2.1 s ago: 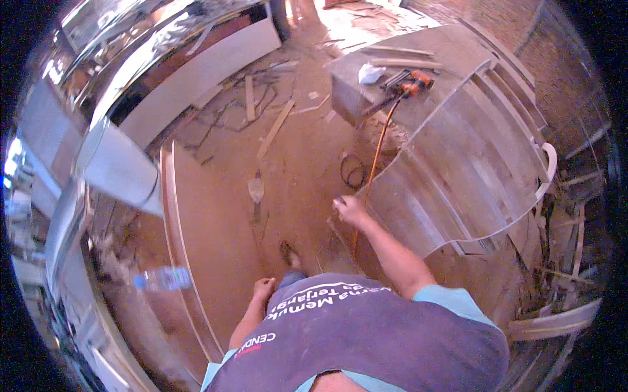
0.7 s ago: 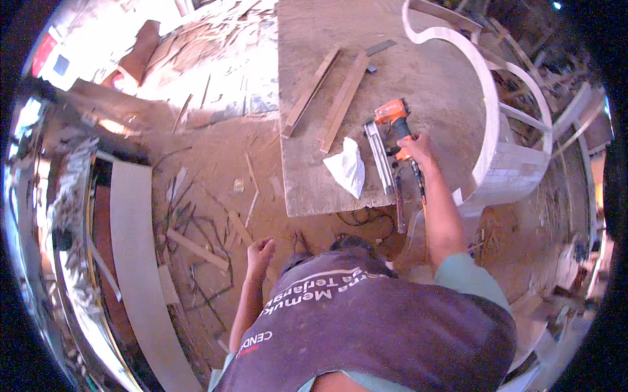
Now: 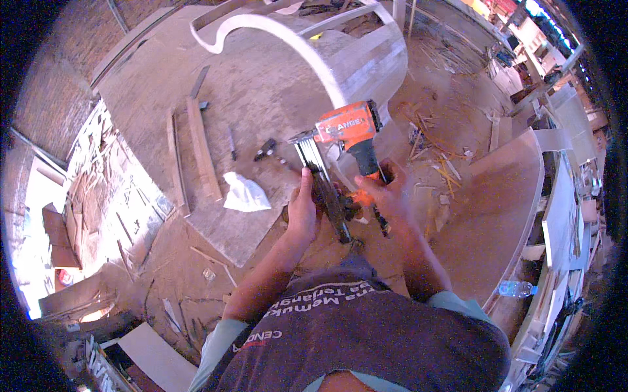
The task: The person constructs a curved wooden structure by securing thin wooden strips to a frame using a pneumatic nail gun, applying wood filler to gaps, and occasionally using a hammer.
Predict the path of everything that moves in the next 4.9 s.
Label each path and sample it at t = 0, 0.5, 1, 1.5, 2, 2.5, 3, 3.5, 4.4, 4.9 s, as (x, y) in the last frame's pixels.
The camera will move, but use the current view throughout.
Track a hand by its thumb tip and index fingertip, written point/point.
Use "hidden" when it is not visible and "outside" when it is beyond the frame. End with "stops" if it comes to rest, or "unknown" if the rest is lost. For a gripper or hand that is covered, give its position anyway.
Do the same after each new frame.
orange pneumatic nail gun: (351, 152) (444, 120) (427, 95) (428, 75) (432, 73) (439, 77) (442, 88) (438, 103) (456, 135) (461, 151)
silver strip of nails: hidden hidden (472, 154) (402, 97) (391, 89) (397, 91) hidden hidden hidden hidden
left hand: (305, 172)/(326, 177) (365, 145)/(389, 152) (366, 111)/(379, 120) (374, 107)/(398, 107) (378, 108)/(403, 107) (381, 110)/(404, 109) (393, 120)/(410, 117) (398, 119)/(406, 132) (410, 143)/(416, 159) (416, 157)/(418, 168)
right hand: (358, 178)/(369, 177) (420, 150)/(427, 150) (468, 163)/(463, 159) (410, 114)/(413, 105) (397, 103)/(401, 95) (404, 109)/(406, 96) (410, 118)/(403, 105) (434, 184)/(428, 165) (432, 207)/(435, 165) (426, 217)/(435, 189)

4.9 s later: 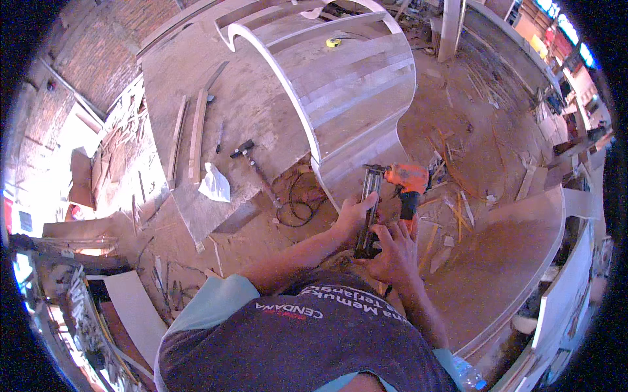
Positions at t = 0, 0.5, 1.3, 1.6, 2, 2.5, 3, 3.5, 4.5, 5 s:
orange pneumatic nail gun: (397, 194) (391, 187) (435, 176) (427, 171) (428, 150) (323, 28) (309, 34) (307, 33) (312, 36) (330, 30)
left hand: (373, 188)/(376, 201) (370, 187)/(374, 200) (283, 78)/(277, 77) (301, 81)/(300, 72) (284, 74)/(287, 67) (269, 44)/(265, 45) stops
right hand: (357, 258)/(375, 230) (359, 253)/(375, 224) (429, 180)/(433, 180) (418, 177)/(425, 177) (421, 150)/(429, 146) (314, 35)/(322, 30) (301, 38)/(315, 35) (297, 37)/(312, 35) (303, 38)/(317, 34) (322, 35)/(335, 28)

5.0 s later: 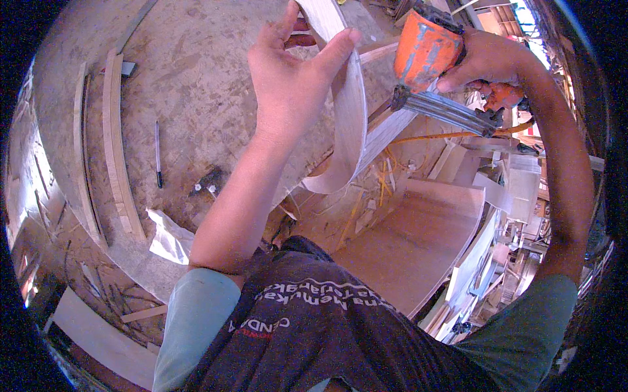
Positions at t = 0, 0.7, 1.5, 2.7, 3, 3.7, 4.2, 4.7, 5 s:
orange pneumatic nail gun: (442, 71) (471, 121) (381, 242) (236, 172) stops
thin wooden strip: (80, 155) (80, 155) (80, 155) (85, 139) (80, 149) (72, 308) (179, 354) (179, 337) (176, 336)
white plastic glue bag: (170, 238) (170, 238) (170, 238) (170, 238) (177, 238) (248, 262) (282, 258) (260, 338) (266, 374)
left hand: (355, 37)/(308, 12) (330, 83)/(283, 53) (278, 166)/(257, 143) (90, 180)/(82, 181) (82, 184)/(82, 184) (73, 332)/(66, 314) (188, 379)/(177, 368) (184, 348)/(182, 335) (191, 345)/(187, 342)
right hand: (449, 96)/(445, 69) (467, 135)/(472, 111) (378, 250)/(378, 243) (194, 220)/(202, 192) (184, 229)/(194, 210) (255, 230)/(239, 213) (265, 232)/(245, 214) (255, 318)/(242, 301) (253, 356)/(241, 339)

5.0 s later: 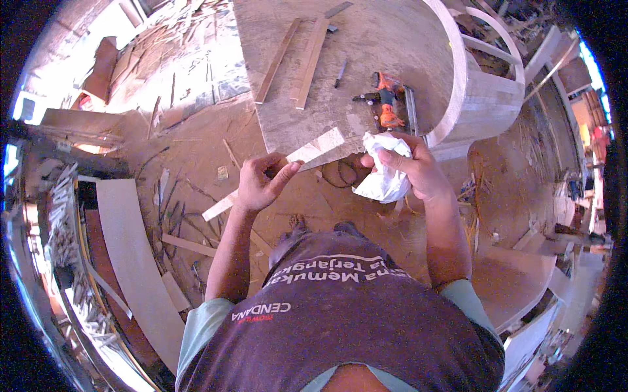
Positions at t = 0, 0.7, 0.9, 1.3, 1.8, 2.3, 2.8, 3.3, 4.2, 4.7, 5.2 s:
thin wooden strip: (272, 173) (265, 165) (265, 163) (269, 163) (265, 158) (270, 152) (271, 150) (269, 146) (275, 130) (270, 109) (259, 93)
white plastic glue bag: (384, 171) (374, 174) (372, 174) (369, 170) (356, 156) (326, 126) (323, 124) (305, 140) (291, 168) (285, 178) (279, 184)
left hand: (296, 163)/(285, 173) (298, 167)/(285, 166) (296, 166)/(285, 165) (299, 170)/(287, 170) (276, 127)/(287, 143) (276, 134)/(284, 127) (278, 134)/(288, 129) (278, 123)/(290, 118) (276, 98)/(286, 93) (265, 75)/(276, 68) (242, 56)/(253, 49)
right hand: (379, 153)/(373, 144) (374, 151)/(372, 151) (369, 153)/(367, 156) (366, 150)/(363, 149) (361, 130)/(358, 127) (332, 100)/(331, 100) (328, 96)/(327, 100) (307, 117)/(308, 118) (287, 152)/(290, 150) (279, 171)/(284, 166) (278, 180)/(280, 171)

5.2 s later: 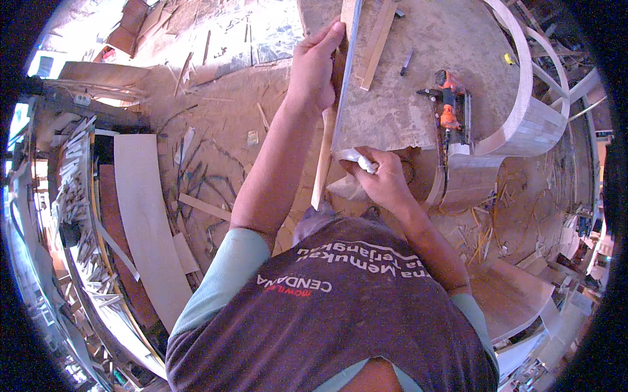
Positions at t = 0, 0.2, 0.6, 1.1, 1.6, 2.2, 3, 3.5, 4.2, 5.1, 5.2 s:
thin wooden strip: (341, 69) (329, 57) (304, 47) (227, 73) (261, 100) (271, 99) (242, 111) (203, 149) (222, 122) (281, 154) (283, 155)
white plastic glue bag: (352, 171) (349, 174) (343, 179) (393, 183) (390, 161) (349, 153) (384, 171) (394, 122) (401, 116) stops
left hand: (338, 26)/(347, 21) (319, 12)/(333, 15) outside (175, 63)/(177, 57) (230, 82)/(235, 77) (229, 87)/(235, 83) (207, 102)/(217, 92) (184, 138)/(191, 127) (210, 106)/(218, 104) (260, 112)/(264, 109) (263, 111)/(268, 108)
right hand: (346, 165)/(349, 155) (342, 171)/(346, 159) (337, 178)/(340, 165) (381, 172)/(388, 164) (390, 144)/(393, 141) (351, 133)/(352, 130) (381, 151)/(380, 154) (397, 104)/(399, 102) (408, 183)/(410, 186) (431, 111)/(443, 104) (438, 108)/(449, 102)

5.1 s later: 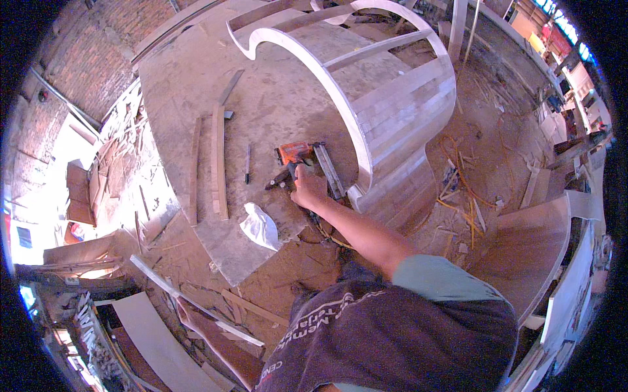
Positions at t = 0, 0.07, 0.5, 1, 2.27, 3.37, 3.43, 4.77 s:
orange pneumatic nail gun: (306, 164) (306, 162) (346, 225) (489, 234) (489, 139) (477, 136) stops
thin wooden strip: (191, 306) (193, 306) (185, 271) (226, 208) (385, 73) (399, 65) stops
left hand: (162, 288)/(166, 282) (162, 287)/(167, 280) (173, 259)/(179, 253) (223, 222)/(221, 217) (396, 71)/(386, 65) (412, 63)/(403, 60) (411, 62)/(403, 60) (432, 60)/(419, 55)
right hand: (295, 190)/(301, 175) (297, 184)/(302, 170) (365, 252)/(367, 223) (485, 263)/(497, 244) (490, 153)/(492, 146) (479, 147)/(481, 141) stops

